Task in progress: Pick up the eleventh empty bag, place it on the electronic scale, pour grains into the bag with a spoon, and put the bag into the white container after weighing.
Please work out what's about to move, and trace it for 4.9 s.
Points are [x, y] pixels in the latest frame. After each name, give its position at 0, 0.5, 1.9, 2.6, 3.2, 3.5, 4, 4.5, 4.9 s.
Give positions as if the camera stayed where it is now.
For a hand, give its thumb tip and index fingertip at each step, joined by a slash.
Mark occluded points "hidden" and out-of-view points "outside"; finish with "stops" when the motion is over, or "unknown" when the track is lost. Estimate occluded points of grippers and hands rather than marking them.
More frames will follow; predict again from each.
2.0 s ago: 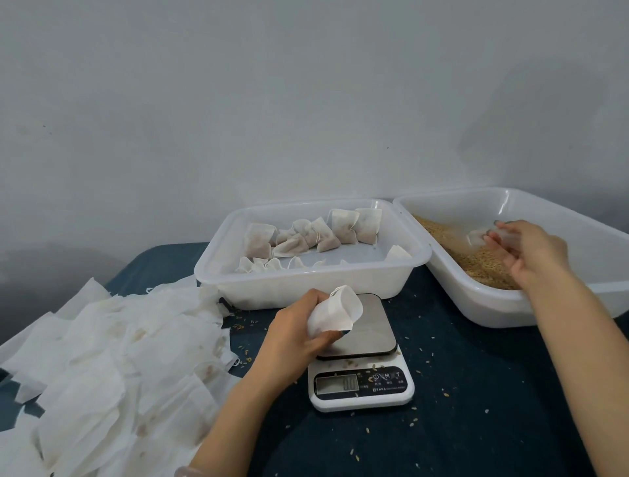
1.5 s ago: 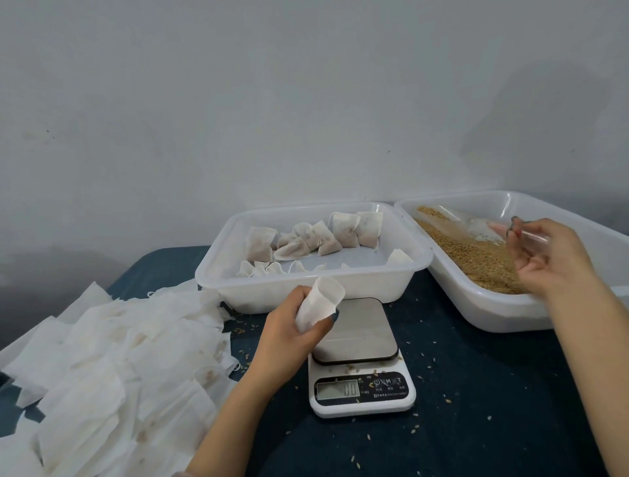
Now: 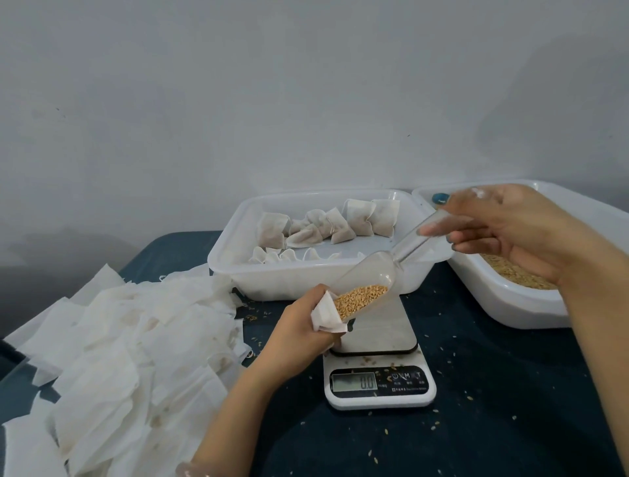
clear plastic scoop: [389, 268] [383, 260] [418, 230] [532, 215] [496, 256] stops
white drawstring filter bag: [328, 315] [328, 312] [330, 305] [325, 300] [327, 300] [322, 299] [345, 293] [364, 301] [358, 311]
left hand: [344, 328]/[343, 311] [348, 324]/[344, 302] [356, 312]/[342, 294] [350, 305]/[336, 290] [349, 306]/[333, 289] [342, 312]/[329, 285] [354, 291]/[339, 270] [353, 277]/[342, 290] [339, 291]/[331, 280]
right hand: [440, 197]/[435, 207] [393, 222]/[383, 241] [447, 182]/[430, 211] [536, 209]/[543, 201] [396, 275]/[421, 236] [322, 303]/[334, 292] [359, 271]/[361, 272] [390, 263]/[391, 255] [397, 291]/[394, 289]

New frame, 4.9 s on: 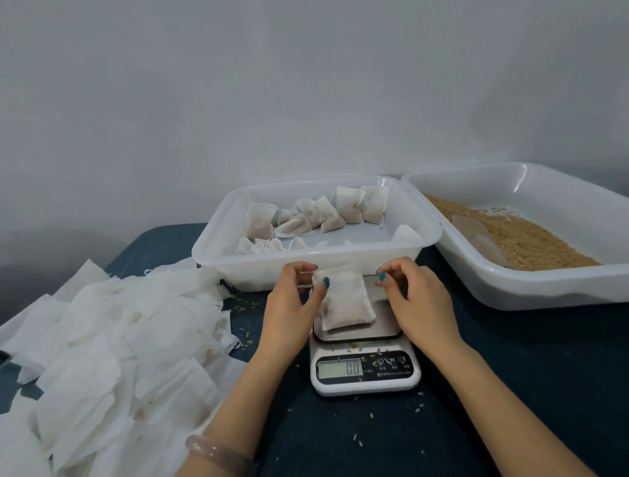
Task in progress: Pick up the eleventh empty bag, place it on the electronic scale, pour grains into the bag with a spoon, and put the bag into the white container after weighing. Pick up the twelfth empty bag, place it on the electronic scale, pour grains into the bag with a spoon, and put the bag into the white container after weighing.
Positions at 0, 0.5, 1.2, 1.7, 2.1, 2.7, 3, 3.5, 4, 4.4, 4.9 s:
white drawstring filter bag: [344, 298] [345, 299] [339, 253] [284, 238] [268, 243] stops
white drawstring filter bag: hidden hidden hidden hidden hidden hidden [276, 350] [258, 303] [326, 267] [345, 279] [343, 287]
white drawstring filter bag: hidden hidden hidden hidden hidden hidden [233, 382] [257, 369] stops
left hand: [325, 279]/[316, 268] [321, 278]/[314, 267] [326, 236]/[334, 231] [274, 233]/[276, 238] [276, 230]/[275, 232] [226, 379]/[228, 355] [280, 327]/[273, 322] [257, 272]/[246, 279] [288, 259]/[313, 253] [320, 270]/[332, 271] [339, 268]/[315, 259]
right hand: [383, 277]/[380, 275] [382, 280]/[378, 278] [385, 275]/[379, 272] [386, 276]/[380, 271] [387, 275]/[381, 271] [386, 278]/[379, 275] [385, 279]/[379, 274] [383, 279]/[376, 275] [361, 275]/[350, 272] [377, 267]/[370, 261] [366, 281]/[373, 266]

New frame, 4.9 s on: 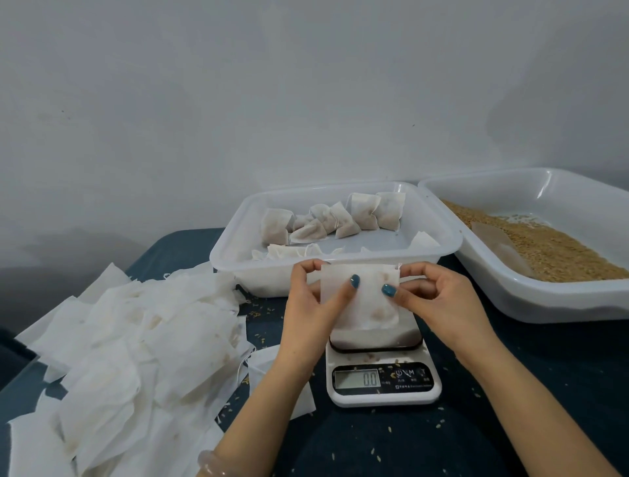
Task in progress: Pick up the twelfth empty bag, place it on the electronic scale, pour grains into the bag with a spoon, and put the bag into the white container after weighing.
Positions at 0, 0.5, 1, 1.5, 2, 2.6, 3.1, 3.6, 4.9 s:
white drawstring filter bag: [361, 296] [361, 298] [355, 293] [351, 282] [356, 292] [365, 313] [363, 309] [359, 306] [350, 300]
left hand: [357, 277]/[333, 266] [374, 301]/[373, 293] [364, 288]/[363, 290] [362, 281]/[358, 280] [363, 278]/[362, 281] [397, 334]/[375, 275] [377, 331]/[374, 301] [363, 327]/[361, 298] [346, 318]/[342, 297]
right hand: [384, 290]/[391, 274] [382, 291]/[400, 294] [385, 293]/[398, 289] [386, 292]/[373, 288] [375, 293]/[376, 291] [379, 297]/[373, 289] [363, 319]/[374, 308] [372, 311]/[369, 304] [506, 252]/[523, 268]

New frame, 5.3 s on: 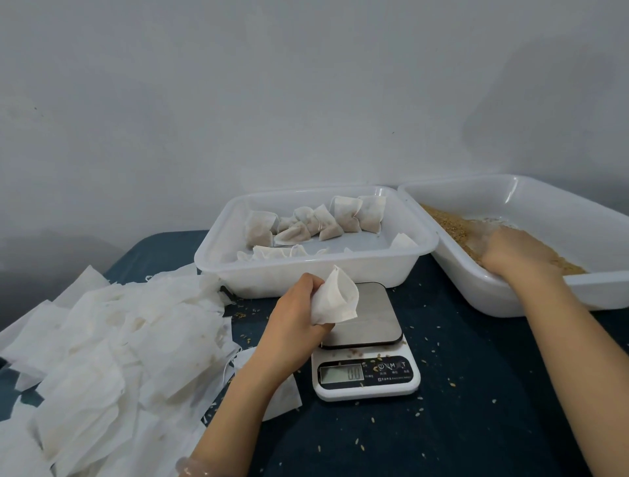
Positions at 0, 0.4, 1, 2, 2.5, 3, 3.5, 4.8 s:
clear plastic scoop: [479, 239] [467, 242] [483, 230] [426, 228] [393, 241] [379, 241] [386, 238] [464, 234]
left hand: [330, 317]/[326, 296] [331, 318]/[330, 297] [330, 318]/[330, 295] [336, 309]/[332, 293] [345, 313]/[333, 288] [353, 315]/[339, 297] [349, 311]/[337, 293] [342, 300]/[324, 293]
right hand: [493, 249]/[491, 240] [469, 250]/[465, 252] [523, 204]/[522, 211] [504, 189]/[477, 204] [462, 163]/[440, 195] [436, 130]/[421, 181] [464, 136]/[440, 177] [464, 233]/[461, 220]

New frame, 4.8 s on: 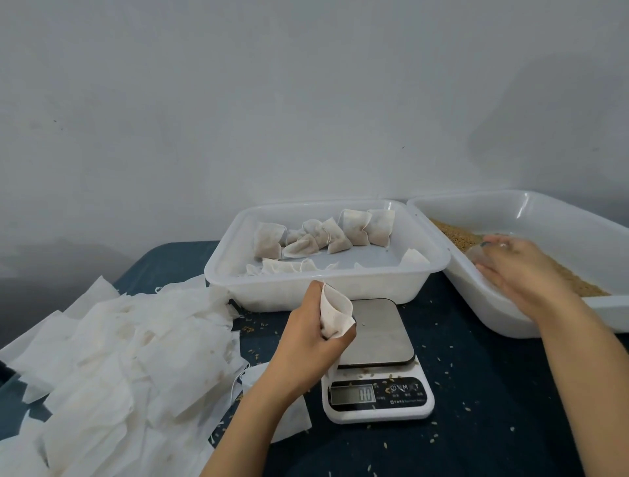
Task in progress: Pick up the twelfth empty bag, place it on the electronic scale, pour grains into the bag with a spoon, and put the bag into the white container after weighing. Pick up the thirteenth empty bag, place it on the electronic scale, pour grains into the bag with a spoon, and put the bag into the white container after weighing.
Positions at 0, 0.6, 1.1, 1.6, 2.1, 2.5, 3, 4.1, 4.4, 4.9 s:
white drawstring filter bag: [335, 313] [330, 305] [344, 310] [357, 328] [356, 328] [356, 328] [359, 328] [343, 263] [354, 263] [354, 263]
white drawstring filter bag: [286, 410] [286, 410] [286, 410] [286, 410] [286, 410] [286, 410] [286, 410] [286, 410] [286, 410] [289, 373]
left hand: [355, 319]/[336, 311] [343, 318]/[323, 310] [356, 306]/[339, 283] [341, 305]/[339, 306] [335, 303]/[326, 289] [330, 303]/[324, 291] [358, 310]/[354, 300] [331, 253]/[326, 264] [287, 327]/[291, 331] [284, 345]/[281, 340]
right hand: [478, 251]/[474, 238] [325, 322]/[340, 302] [351, 283]/[349, 285] [372, 299]/[369, 286] [389, 299]/[381, 289] [391, 298]/[382, 289] [396, 299]/[387, 286] [398, 302]/[385, 292] [399, 304]/[384, 294] [397, 306]/[381, 295]

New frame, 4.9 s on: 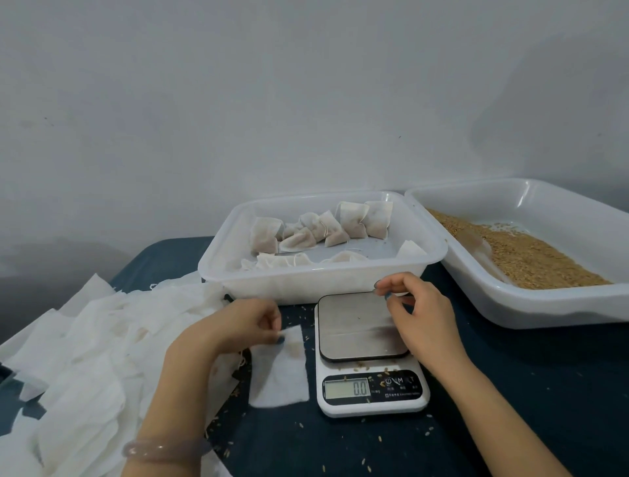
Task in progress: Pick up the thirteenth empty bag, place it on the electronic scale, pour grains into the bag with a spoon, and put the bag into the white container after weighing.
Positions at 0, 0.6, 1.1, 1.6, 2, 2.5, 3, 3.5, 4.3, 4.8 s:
white drawstring filter bag: [278, 368] [331, 303] [349, 303] [352, 296] [348, 300] [353, 298] [349, 300] [354, 300] [354, 300] [362, 306]
left hand: [279, 339]/[276, 334] [325, 265]/[321, 265] [364, 301]/[364, 269] [350, 298]/[357, 272] [342, 297]/[351, 272] [358, 310]/[356, 278] [341, 294]/[339, 278] [348, 306]/[349, 282] [331, 299]/[353, 296] [374, 319]/[335, 308]
right hand: [392, 298]/[375, 287] [354, 300]/[348, 300] [370, 283]/[356, 281] [365, 291]/[355, 288] [355, 302]/[352, 310] [363, 295]/[358, 302] [358, 305]/[360, 315] [360, 299]/[360, 312] [368, 306]/[367, 315] [381, 309]/[386, 324]

